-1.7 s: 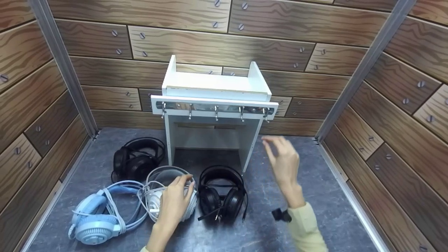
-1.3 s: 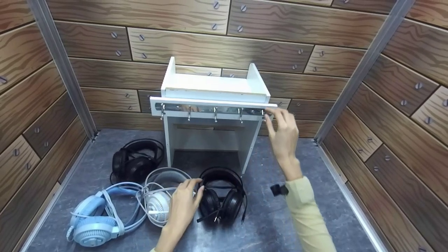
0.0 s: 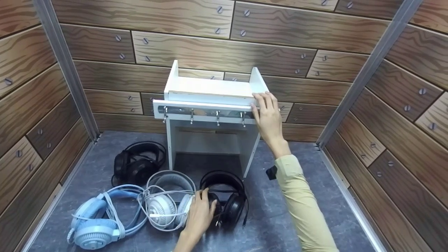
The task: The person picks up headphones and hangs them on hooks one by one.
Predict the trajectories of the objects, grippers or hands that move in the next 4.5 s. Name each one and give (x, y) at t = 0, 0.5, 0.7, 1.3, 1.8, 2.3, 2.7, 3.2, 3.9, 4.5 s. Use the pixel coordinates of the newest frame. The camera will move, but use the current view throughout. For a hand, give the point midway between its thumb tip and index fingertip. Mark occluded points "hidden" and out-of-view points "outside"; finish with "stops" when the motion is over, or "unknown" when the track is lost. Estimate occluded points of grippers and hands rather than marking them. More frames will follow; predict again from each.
black headphones: (224, 199) (224, 199) (223, 198) (224, 198) (226, 198) (228, 198) (233, 199) (232, 197) (230, 192) (220, 187)
left hand: (219, 195) (218, 198) (220, 199) (222, 201) (221, 200) (222, 202) (222, 206) (226, 209) (223, 205) (212, 204)

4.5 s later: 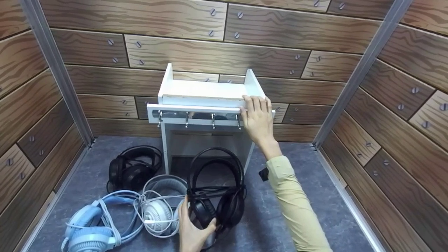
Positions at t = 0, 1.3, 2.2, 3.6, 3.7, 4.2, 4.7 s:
black headphones: (216, 191) (181, 178) (164, 169) (158, 161) (158, 161) (157, 157) (156, 155)
left hand: (209, 208) (174, 200) (158, 190) (153, 179) (152, 178) (150, 173) (149, 169)

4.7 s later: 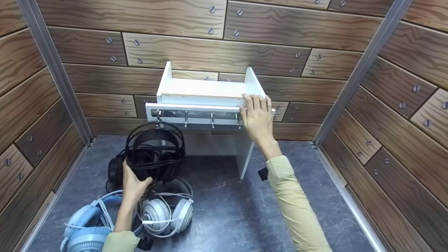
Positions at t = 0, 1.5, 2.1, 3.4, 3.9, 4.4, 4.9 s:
white headphones: (167, 206) (167, 206) (168, 206) (187, 216) (192, 219) stops
left hand: (149, 169) (163, 199) (180, 217) (190, 229) (196, 227) (173, 200) (177, 200)

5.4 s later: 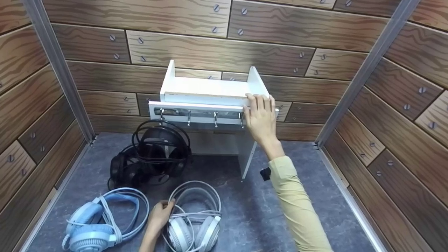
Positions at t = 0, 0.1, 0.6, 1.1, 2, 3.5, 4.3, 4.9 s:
white headphones: (194, 218) (195, 218) (197, 218) (197, 218) (194, 211) (188, 176) (188, 164) (190, 161)
left hand: (181, 202) (180, 201) (182, 198) (182, 196) (176, 189) (169, 158) (171, 146) (177, 144)

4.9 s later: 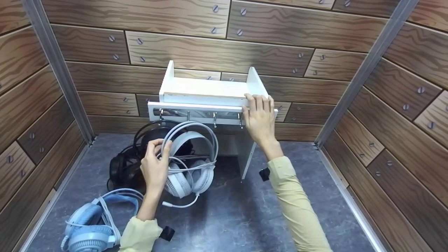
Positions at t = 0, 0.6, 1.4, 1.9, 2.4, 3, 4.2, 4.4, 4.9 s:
left hand: (176, 145) (178, 147) (163, 152) (149, 166) (155, 190) (156, 216) (150, 224) (149, 220) (128, 207)

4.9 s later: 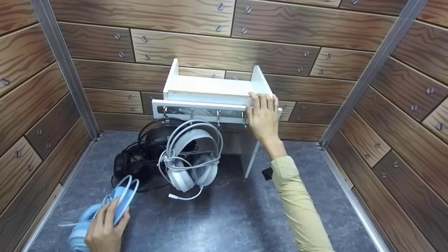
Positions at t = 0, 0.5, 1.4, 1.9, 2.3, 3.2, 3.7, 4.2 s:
light blue headphones: (104, 216) (112, 212) (128, 218) (146, 213) (161, 209) (188, 196) (198, 187) (204, 179)
left hand: (132, 203) (114, 200) (103, 197) (122, 191) (138, 185) (168, 169) (179, 162) (189, 156)

